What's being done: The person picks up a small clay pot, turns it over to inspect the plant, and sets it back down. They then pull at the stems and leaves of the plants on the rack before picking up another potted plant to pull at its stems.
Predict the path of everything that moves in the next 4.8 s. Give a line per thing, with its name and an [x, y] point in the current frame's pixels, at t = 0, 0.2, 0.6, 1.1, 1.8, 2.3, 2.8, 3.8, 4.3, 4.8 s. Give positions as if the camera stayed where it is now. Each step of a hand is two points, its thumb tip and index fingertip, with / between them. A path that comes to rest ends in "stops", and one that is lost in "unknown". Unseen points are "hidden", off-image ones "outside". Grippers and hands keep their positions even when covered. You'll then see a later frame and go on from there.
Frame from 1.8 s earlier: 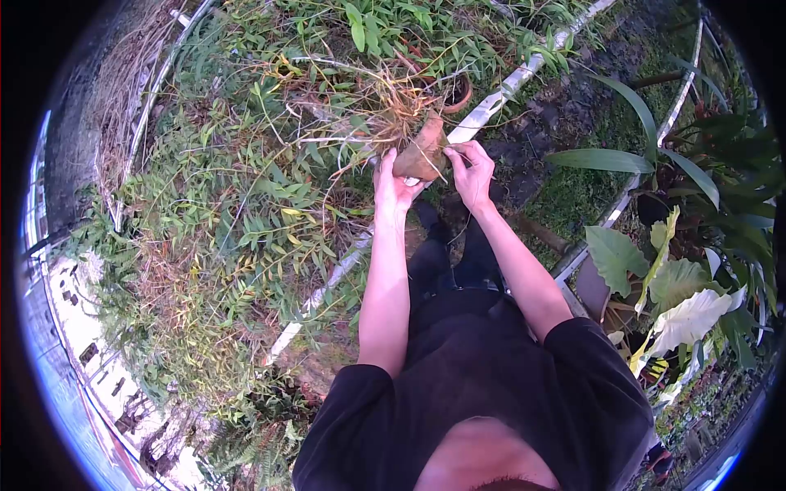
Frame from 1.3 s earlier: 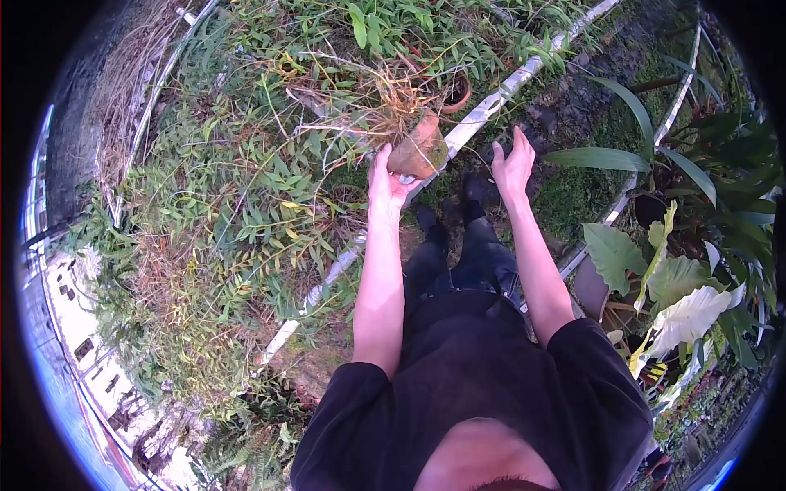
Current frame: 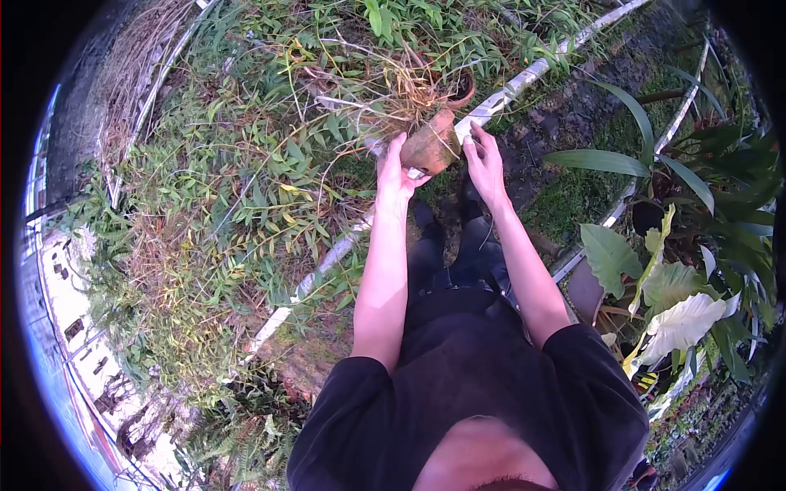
clay pot with orange-stemmed leafy plant: [429, 142] [428, 149] [404, 167] [392, 164] [385, 162] [381, 160] [386, 172] [429, 187] [417, 177] [435, 179]
left hand: [402, 134]/[404, 137] [404, 136]/[403, 137] [368, 148]/[384, 142] [364, 149]/[388, 141] [366, 150]/[386, 137] [363, 145]/[396, 133] [365, 168]/[384, 156] [414, 197]/[391, 161] [405, 187]/[381, 154] [412, 167]/[417, 163]
right hand: [463, 140]/[475, 122] [442, 144]/[454, 116] [440, 153]/[440, 136] [434, 168]/[435, 145] [432, 175]/[438, 150] [443, 157]/[449, 145] [429, 168]/[429, 160] [476, 153]/[448, 158] [456, 156]/[440, 155] [453, 156]/[448, 160]

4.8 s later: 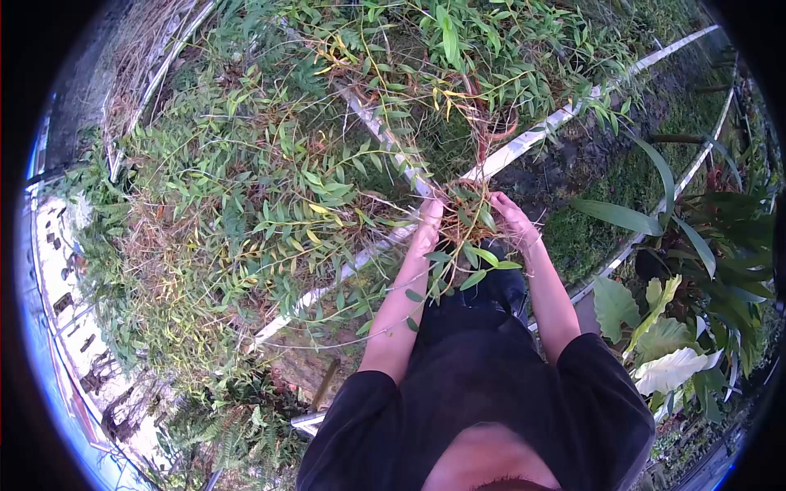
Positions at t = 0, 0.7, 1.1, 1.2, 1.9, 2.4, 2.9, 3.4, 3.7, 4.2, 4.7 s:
clay pot with orange-stemmed leafy plant: [467, 214] [422, 189] [419, 185] [417, 180] [425, 177] stops
left hand: [445, 197]/[450, 192] [391, 170]/[404, 169] [394, 174]/[404, 174] [389, 176]/[401, 173] [394, 183]/[383, 170] [425, 134]/[426, 126] [424, 108]/[423, 99] [452, 99]/[446, 95] [452, 109]/[449, 101] [407, 139]/[413, 123] [379, 183]/[379, 176]
right hand: [490, 196]/[484, 198] [451, 165]/[444, 167] [493, 131]/[492, 131] [477, 119]/[479, 112] [489, 113]/[491, 126] [454, 111]/[453, 114] [466, 106]/[468, 105] [463, 109]/[467, 113] [467, 111]/[474, 117] [482, 116]/[487, 125] [506, 151]/[508, 128]

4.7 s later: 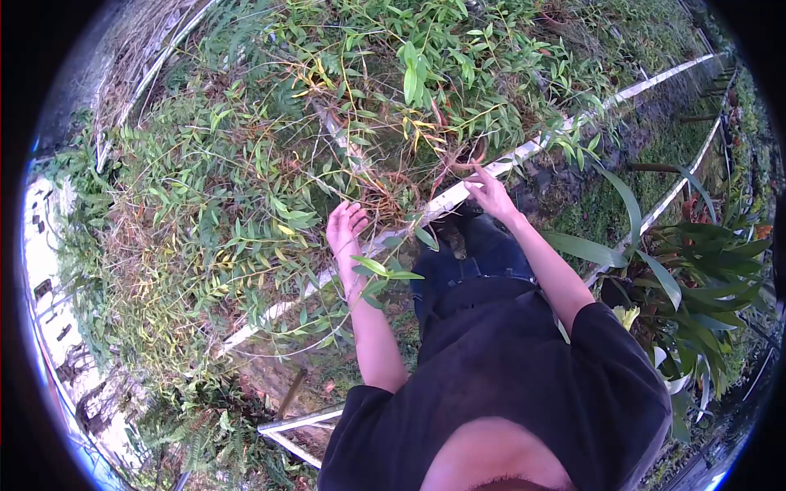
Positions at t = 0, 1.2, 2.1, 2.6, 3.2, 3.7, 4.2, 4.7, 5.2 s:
mossy clay pot with reddish-stemmed plant: [463, 155] [469, 159] [485, 173] [484, 177] [473, 190] [480, 187] [487, 187] [488, 188] [495, 178]
left hand: [343, 208]/[345, 201] [464, 211]/[459, 212] [470, 184]/[468, 186] [455, 184]/[462, 188] [446, 201]/[458, 205] [449, 195]/[465, 201] [450, 193]/[462, 204] [448, 194]/[472, 184] [463, 184]/[478, 181]
right hand: [467, 183]/[473, 160] [479, 144]/[480, 146] [501, 167]/[512, 167] [522, 174]/[520, 187] [522, 187]/[514, 170] [512, 213]/[534, 181] [516, 177]/[489, 167] [519, 173]/[480, 169] [531, 169]/[514, 174]

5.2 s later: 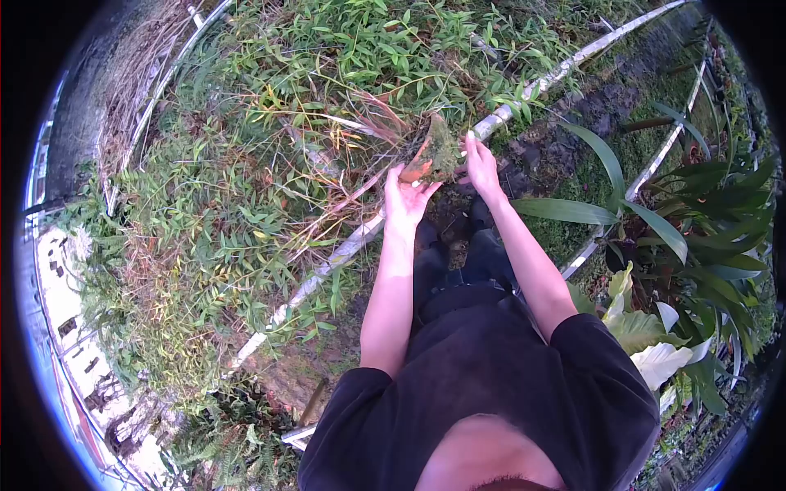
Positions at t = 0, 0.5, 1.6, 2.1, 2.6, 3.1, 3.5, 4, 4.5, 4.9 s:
mossy clay pot with reddish-stemmed plant: [432, 151] [426, 153] [420, 157] [424, 155] [427, 155] [423, 158] [419, 163] [417, 164] [415, 168] [422, 177]
left hand: [399, 163]/[417, 158] [397, 160]/[411, 155] [391, 160]/[408, 154] [393, 159]/[409, 154] [395, 160]/[411, 155] [391, 162]/[408, 159] [389, 163]/[409, 163] [382, 166]/[406, 165] [379, 171]/[405, 166] [388, 175]/[405, 175]
right hand: [467, 134]/[460, 145] [441, 164]/[446, 154] [480, 153]/[483, 151] [456, 163]/[461, 175] [430, 172]/[443, 150] [478, 136]/[477, 134] [428, 161]/[426, 151] [452, 161]/[454, 137] [457, 139]/[462, 131] [427, 145]/[434, 144]

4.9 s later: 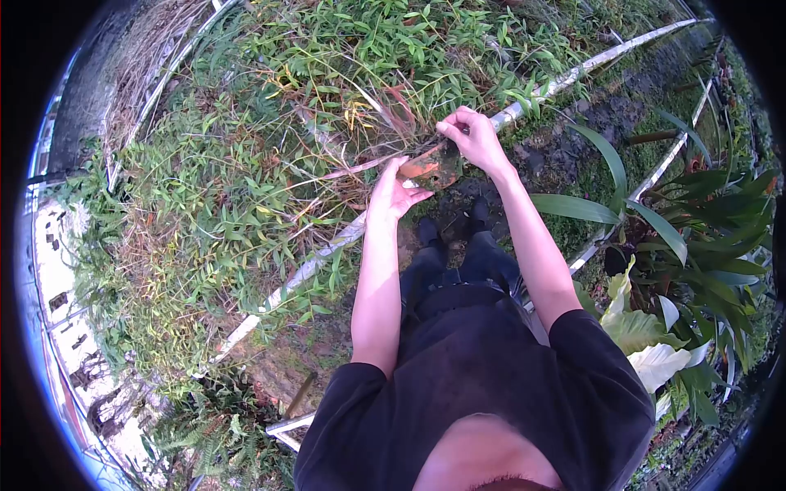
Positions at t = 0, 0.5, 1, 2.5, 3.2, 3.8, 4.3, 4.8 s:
mossy clay pot with reddish-stemmed plant: [432, 161] [431, 157] [423, 150] [432, 140] [433, 140] [436, 139] stops
left hand: [400, 155]/[415, 159] [396, 152]/[416, 155] [388, 148]/[414, 149] [399, 139]/[416, 142] [398, 136]/[418, 141] [403, 140]/[422, 138] [409, 140]/[425, 139] [410, 144]/[424, 143]
right hand: [441, 127]/[447, 127] [446, 162]/[446, 143] [470, 134]/[477, 131] [488, 156]/[490, 152] [469, 167]/[473, 164] [452, 156]/[458, 157] [449, 163]/[452, 156] [448, 164]/[449, 162]

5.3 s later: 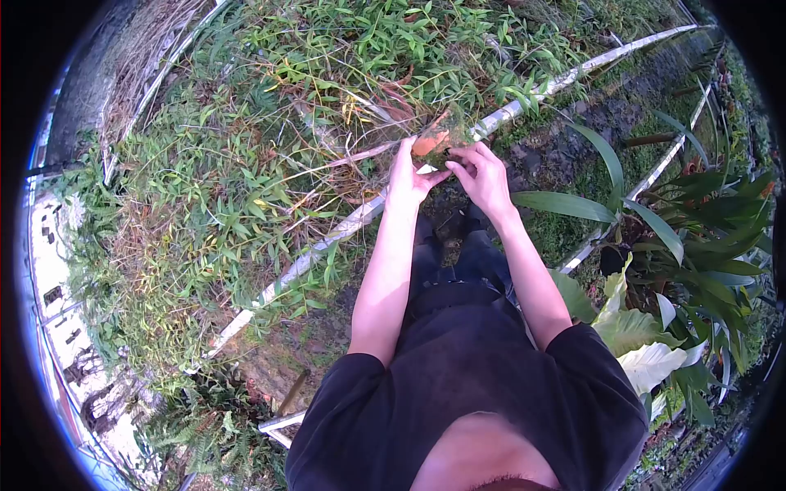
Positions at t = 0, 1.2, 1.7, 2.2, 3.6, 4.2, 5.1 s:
mossy clay pot with reddish-stemmed plant: [442, 137] [431, 149] [428, 152] [428, 155] [412, 149] [409, 145] [430, 138]
left hand: [411, 137]/[425, 138] [399, 143]/[416, 146] [394, 148]/[415, 150] [394, 150]/[415, 154] [375, 148]/[407, 142] [371, 146]/[406, 138] [392, 133]/[414, 138]
right hand: [455, 166]/[455, 154] [442, 149]/[441, 138] [482, 137]/[487, 124] [455, 113]/[458, 114] [445, 156]/[448, 138] [467, 148]/[473, 133] [433, 161]/[460, 105]

